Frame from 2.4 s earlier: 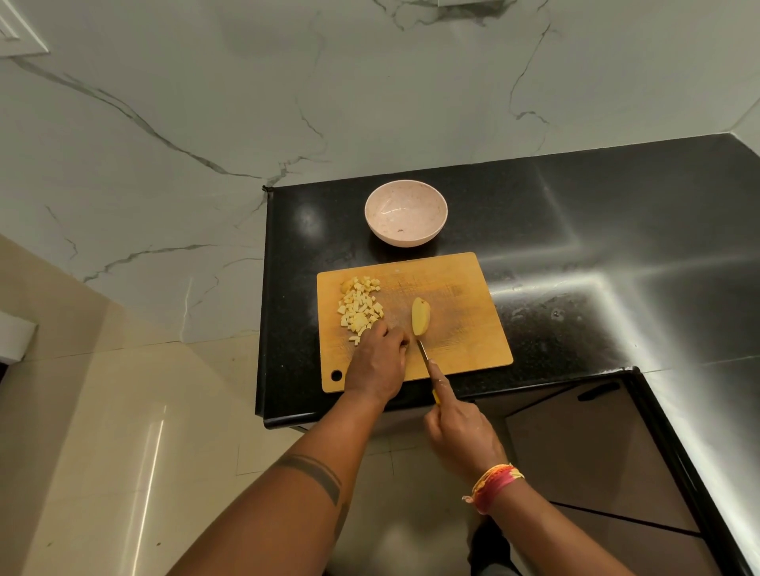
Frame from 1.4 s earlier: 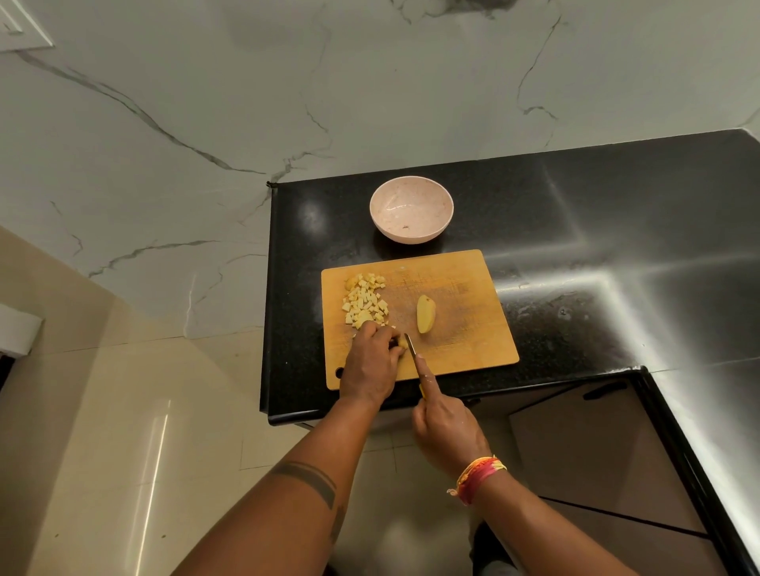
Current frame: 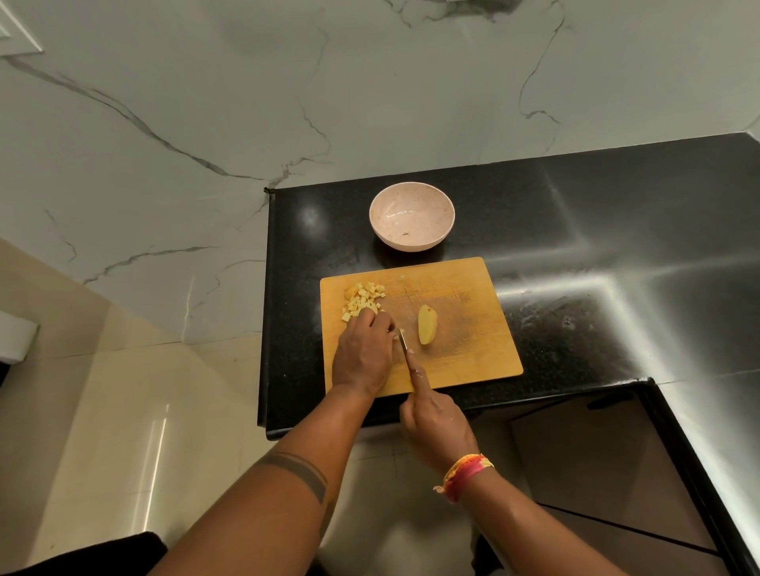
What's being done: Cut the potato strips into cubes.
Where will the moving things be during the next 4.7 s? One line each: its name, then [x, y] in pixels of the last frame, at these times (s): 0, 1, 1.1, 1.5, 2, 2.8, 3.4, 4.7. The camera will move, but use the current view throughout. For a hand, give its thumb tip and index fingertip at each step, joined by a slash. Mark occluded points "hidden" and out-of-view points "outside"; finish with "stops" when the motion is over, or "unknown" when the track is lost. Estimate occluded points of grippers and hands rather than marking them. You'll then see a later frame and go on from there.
yellow-handled knife: [408, 359] [435, 335] [448, 329] [463, 333] [456, 331] [453, 342] [461, 335] [451, 338]
large peeled potato piece: [427, 324] [425, 324] [428, 320] [432, 320] [437, 315] stops
left hand: [392, 328]/[389, 321] [417, 317]/[418, 310] [438, 325]/[429, 307] [424, 315]/[426, 301] [441, 313]/[441, 303] [435, 311]/[435, 315] [436, 310]/[435, 307] [430, 311]/[434, 315]
right hand: [410, 403]/[412, 346] [433, 360]/[437, 312] [444, 356]/[450, 310] [469, 360]/[460, 315] [455, 359]/[458, 312] [453, 389]/[464, 334] [458, 373]/[467, 324] [453, 386]/[461, 334]

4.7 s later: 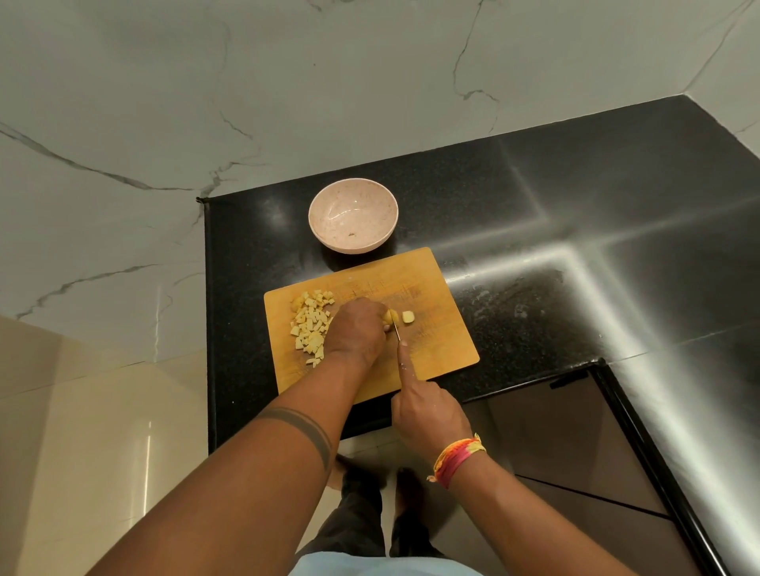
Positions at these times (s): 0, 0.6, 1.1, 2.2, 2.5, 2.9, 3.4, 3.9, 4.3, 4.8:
yellow-handled knife: [400, 344] [395, 333] [389, 324] [386, 329] [384, 324] [399, 352] [386, 332] [388, 344] [399, 350] [377, 327]
right hand: [406, 394]/[410, 339] [396, 368]/[398, 316] [387, 346]/[389, 308] [388, 357]/[388, 313] [386, 353]/[388, 313] [407, 403]/[409, 348] [390, 369]/[389, 322] [392, 385]/[392, 334] [405, 395]/[405, 338] [380, 356]/[381, 316]

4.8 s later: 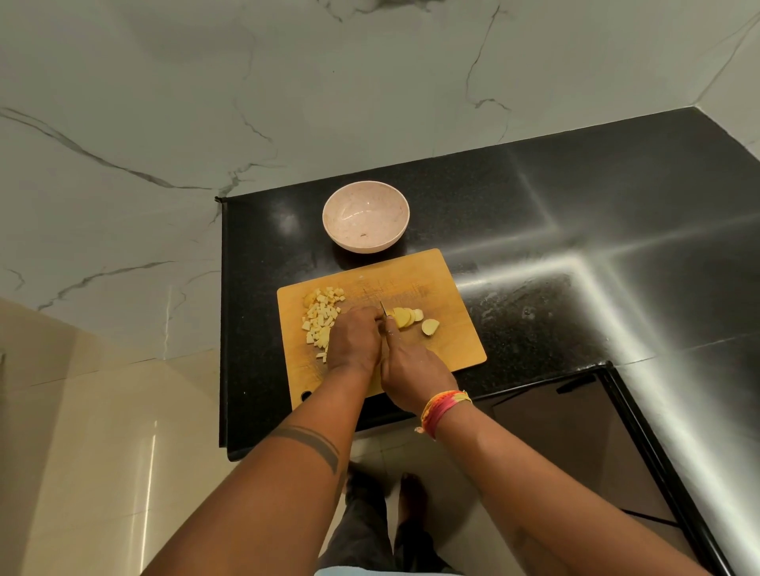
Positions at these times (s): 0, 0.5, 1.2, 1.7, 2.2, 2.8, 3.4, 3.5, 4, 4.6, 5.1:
yellow-handled knife: [387, 323] [403, 351] [383, 327] [395, 340] [381, 325] [391, 345] [381, 331] [385, 336] [409, 341] [402, 350] [398, 348]
large peeled potato piece: [403, 317] [398, 317] [401, 317] [398, 318] [399, 318] [398, 318] [398, 318] [399, 319] [419, 308] stops
left hand: [377, 313]/[380, 310] [377, 316]/[381, 313] [371, 316]/[378, 316] [370, 318]/[376, 316] [369, 317]/[377, 319] [367, 318]/[371, 316] [365, 319]/[369, 319] [366, 318]/[370, 318] [380, 324]/[381, 320] [381, 332]/[382, 322] [376, 331]/[379, 323]
right hand: [390, 350]/[391, 312] [412, 400]/[412, 345] [388, 360]/[389, 315] [402, 387]/[401, 336] [389, 361]/[386, 318] [397, 384]/[394, 331] [389, 369]/[383, 323] [392, 375]/[387, 328] [417, 378]/[410, 327] [409, 389]/[404, 339] [401, 382]/[398, 336]

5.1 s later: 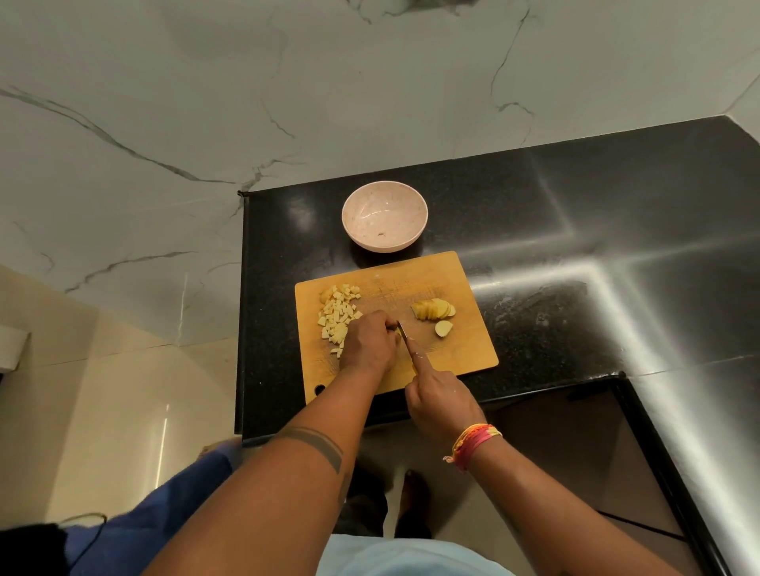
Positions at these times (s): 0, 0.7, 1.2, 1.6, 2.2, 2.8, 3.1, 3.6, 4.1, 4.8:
yellow-handled knife: [411, 348] [412, 358] [431, 357] [414, 358] [410, 349] [411, 359] [416, 356] [398, 341] [436, 335] [431, 329]
left hand: [390, 329]/[393, 322] [392, 329]/[394, 324] [403, 330]/[401, 321] [398, 331]/[394, 321] [394, 330]/[393, 323] [391, 328]/[393, 324] [389, 325]/[387, 316] [368, 309]/[365, 301] [415, 313]/[417, 300] [420, 310]/[417, 298]
right hand: [413, 381]/[411, 336] [419, 406]/[418, 352] [436, 395]/[434, 345] [418, 398]/[421, 347] [415, 387]/[414, 336] [419, 407]/[418, 353] [413, 402]/[421, 348] [400, 380]/[403, 331] [437, 370]/[442, 322] [434, 367]/[438, 319]

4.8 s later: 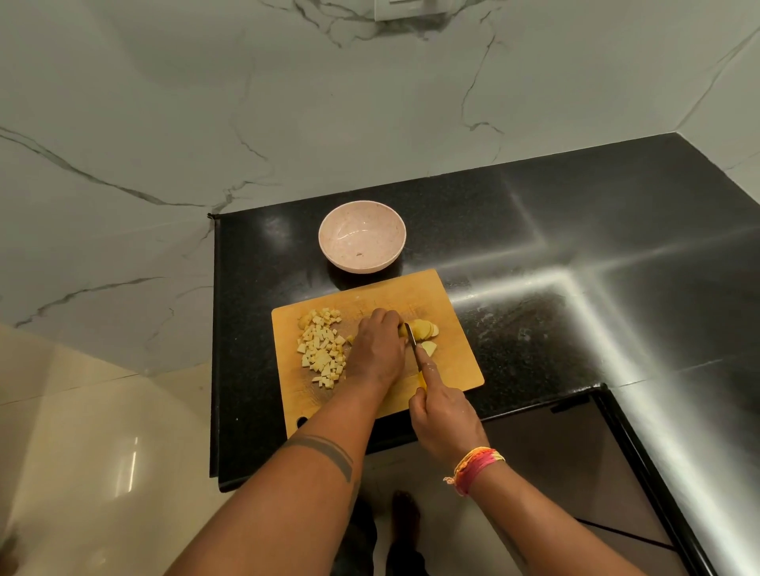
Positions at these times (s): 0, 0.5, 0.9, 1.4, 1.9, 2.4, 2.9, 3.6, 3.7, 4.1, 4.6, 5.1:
yellow-handled knife: [416, 353] [416, 352] [418, 350] [410, 358] [410, 364] [404, 364] [406, 370] [399, 363] [399, 364] [403, 374] [423, 367] [410, 366]
thin potato slice: hidden [400, 330] [398, 334] [392, 344] stops
left hand: [403, 332]/[399, 320] [401, 333]/[397, 320] [398, 334]/[395, 321] [392, 345]/[392, 330] [393, 349]/[388, 332] [391, 350]/[388, 339] [392, 348]/[387, 339] [384, 349]/[383, 342] [384, 349]/[382, 343] [388, 347]/[384, 343] [404, 342]/[390, 332] [393, 348]/[385, 332]
right hand: [420, 392]/[422, 341] [421, 392]/[422, 341] [423, 392]/[423, 341] [415, 401]/[416, 345] [413, 406]/[414, 351] [410, 404]/[408, 351] [414, 422]/[413, 365] [406, 407]/[402, 352] [407, 406]/[402, 353] [412, 421]/[410, 365] [429, 411]/[428, 354] [418, 411]/[416, 357]

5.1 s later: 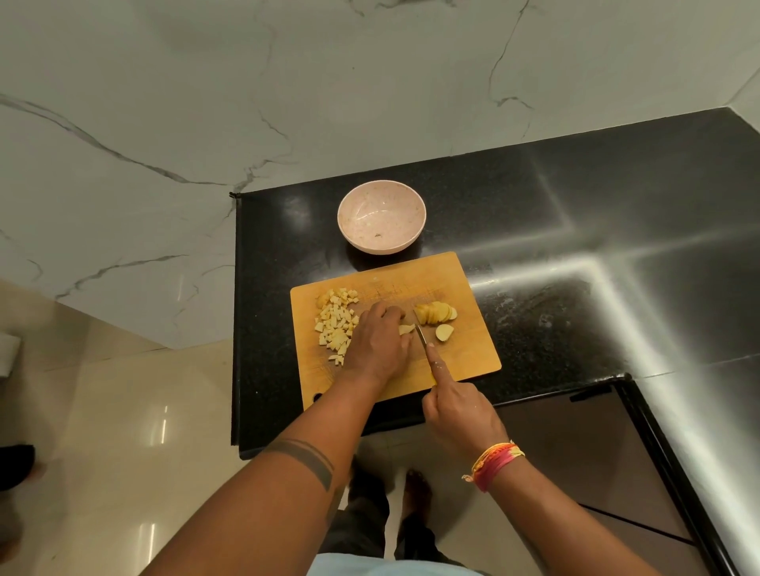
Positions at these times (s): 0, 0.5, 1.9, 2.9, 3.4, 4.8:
yellow-handled knife: [426, 348] [425, 342] [416, 362] [411, 352] [408, 343] [380, 341]
thin potato slice: [406, 329] [404, 330] [402, 333] [398, 329] [397, 327] [367, 322]
left hand: [409, 330]/[402, 314] [400, 331]/[400, 314] [398, 330]/[395, 321] [389, 326]/[389, 316] [394, 327]/[388, 314] [368, 336]/[368, 328]
right hand: [432, 393]/[432, 339] [431, 390]/[433, 334] [424, 412]/[425, 354] [415, 395]/[416, 342] [416, 382]/[412, 332] [386, 383]/[388, 333]

